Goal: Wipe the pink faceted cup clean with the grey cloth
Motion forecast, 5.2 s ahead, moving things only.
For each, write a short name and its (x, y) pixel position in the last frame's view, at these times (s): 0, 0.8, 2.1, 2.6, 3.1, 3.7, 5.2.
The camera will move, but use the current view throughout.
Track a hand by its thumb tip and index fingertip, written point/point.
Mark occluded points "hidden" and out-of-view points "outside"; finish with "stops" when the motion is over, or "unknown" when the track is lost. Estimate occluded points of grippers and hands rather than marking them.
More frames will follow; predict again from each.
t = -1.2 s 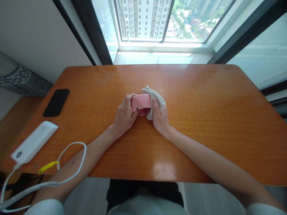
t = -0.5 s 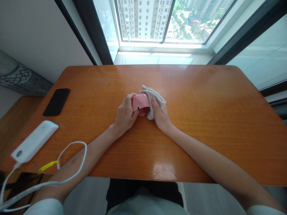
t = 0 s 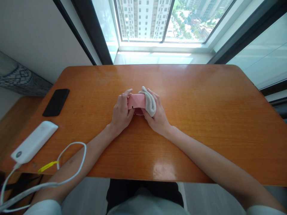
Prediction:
light grey folded cloth: (149, 102) (148, 101) (152, 101) (140, 105) (151, 101) (141, 102) (149, 100)
left hand: (134, 105)/(132, 91) (134, 105)/(135, 94) (131, 103)/(131, 97) (137, 105)/(136, 102) (129, 101)/(129, 96) (136, 104)/(135, 99) (135, 104)/(133, 98)
right hand: (144, 109)/(145, 89) (146, 108)/(138, 93) (149, 99)/(142, 92) (135, 118)/(125, 100) (147, 100)/(143, 88) (138, 110)/(134, 91) (141, 110)/(138, 90)

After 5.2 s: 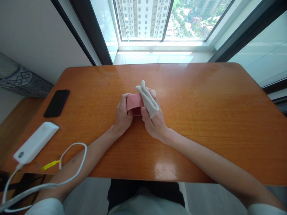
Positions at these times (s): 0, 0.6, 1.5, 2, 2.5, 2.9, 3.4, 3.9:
pink faceted cup: (136, 104) (136, 104) (134, 105) (134, 106) (130, 104) (124, 99) (132, 105) (133, 103)
light grey folded cloth: (148, 100) (151, 98) (142, 100) (142, 103) (142, 101) (144, 100) (147, 104) (149, 105)
left hand: (135, 104)/(133, 97) (133, 103)/(133, 97) (136, 104)/(134, 98) (136, 105)/(135, 99) (130, 102)/(129, 97) (120, 98)/(121, 101) (128, 105)/(127, 98) (127, 104)/(129, 94)
right hand: (140, 110)/(137, 90) (145, 103)/(140, 91) (139, 108)/(133, 94) (138, 113)/(134, 94) (139, 113)/(141, 91) (136, 114)/(139, 94) (140, 114)/(151, 91) (142, 111)/(154, 92)

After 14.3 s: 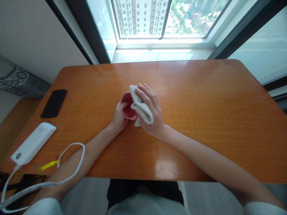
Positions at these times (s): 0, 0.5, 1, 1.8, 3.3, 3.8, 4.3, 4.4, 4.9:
pink faceted cup: (130, 106) (136, 114) (140, 124) (127, 113) hidden hidden hidden (131, 94) (140, 104)
light grey folded cloth: (141, 107) (149, 107) (147, 111) (141, 115) (132, 108) (124, 111) (121, 142) (121, 148) (123, 150)
left hand: (129, 100)/(130, 99) (135, 106)/(137, 103) (139, 114)/(141, 112) (124, 105)/(128, 102) unknown
right hand: (133, 115)/(131, 93) (144, 99)/(137, 96) (139, 102)/(138, 110) (135, 121)/(135, 98) (131, 118)/(126, 95) (132, 121)/(115, 109) (123, 148)/(109, 138) (123, 154)/(109, 146) (124, 158)/(111, 149)

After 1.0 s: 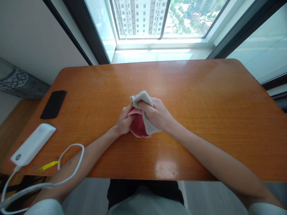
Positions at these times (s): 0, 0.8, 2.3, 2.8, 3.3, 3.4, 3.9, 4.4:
pink faceted cup: (140, 124) (126, 114) hidden hidden hidden (130, 94) (139, 104) (138, 104)
light grey folded cloth: (146, 111) (139, 115) (131, 108) (124, 111) (120, 142) (121, 148) stops
left hand: (138, 114)/(140, 112) (124, 105)/(127, 102) unknown
right hand: (138, 102)/(137, 110) (134, 121)/(134, 98) (130, 118)/(125, 95) (132, 121)/(115, 109) (123, 148)/(109, 138) (123, 154)/(109, 146) (123, 158)/(110, 149) (124, 156)/(110, 147)

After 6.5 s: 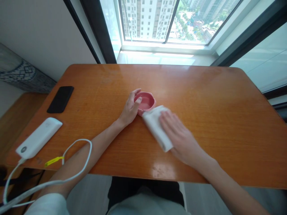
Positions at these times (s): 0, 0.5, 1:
light grey folded cloth: (160, 127) (151, 135) (149, 133)
left hand: (140, 97)/(140, 90) (140, 97)/(141, 91) (150, 113)/(147, 91)
right hand: (165, 141)/(155, 123) (149, 160)/(146, 128) (138, 136)/(147, 120)

